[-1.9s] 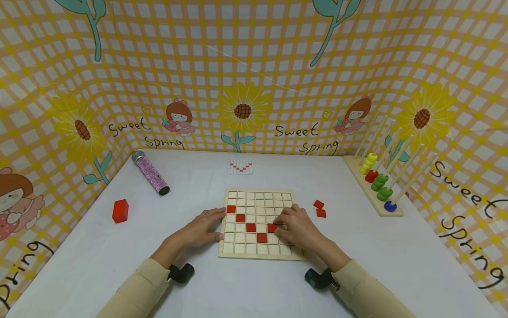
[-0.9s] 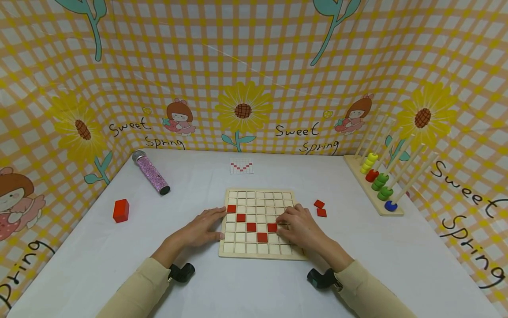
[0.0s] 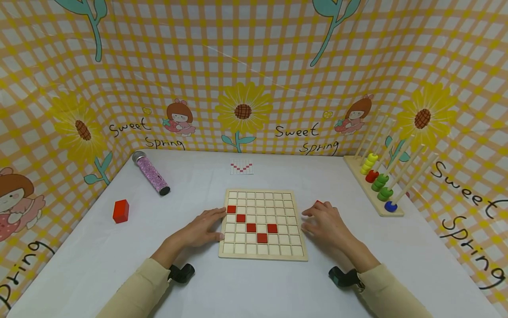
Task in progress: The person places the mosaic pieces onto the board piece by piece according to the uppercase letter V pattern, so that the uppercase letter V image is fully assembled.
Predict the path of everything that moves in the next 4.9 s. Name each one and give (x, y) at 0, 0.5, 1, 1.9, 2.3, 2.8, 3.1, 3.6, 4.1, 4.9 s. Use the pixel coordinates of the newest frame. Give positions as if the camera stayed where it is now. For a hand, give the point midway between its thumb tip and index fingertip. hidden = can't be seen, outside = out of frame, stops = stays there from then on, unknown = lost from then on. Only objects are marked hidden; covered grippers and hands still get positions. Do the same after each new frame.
red square mosaic tile: (321, 213) (321, 213) (321, 213) (321, 213) (321, 214) (313, 216) (305, 218) (293, 220) (285, 220) (282, 219)
right hand: (316, 219) (330, 214) (337, 213) (337, 213) (337, 214) (329, 216) (322, 218) (310, 220) (303, 218) (298, 218)

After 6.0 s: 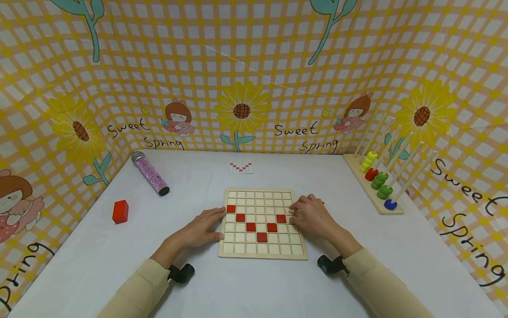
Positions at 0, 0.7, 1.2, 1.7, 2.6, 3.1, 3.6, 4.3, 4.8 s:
red square mosaic tile: (321, 202) (319, 203) (318, 203) (318, 203) (319, 203) (317, 204) (310, 206) (296, 208) (291, 209)
right hand: (303, 213) (320, 206) (328, 204) (332, 204) (333, 205) (333, 205) (325, 206) (311, 208) (307, 208)

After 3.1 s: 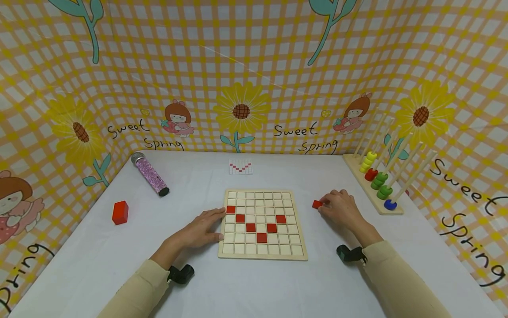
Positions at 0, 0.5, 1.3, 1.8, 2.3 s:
red square mosaic tile: (317, 204) (310, 206) (295, 208) (291, 209) (289, 210)
right hand: (332, 205) (325, 206) (310, 208) (307, 208) (305, 209)

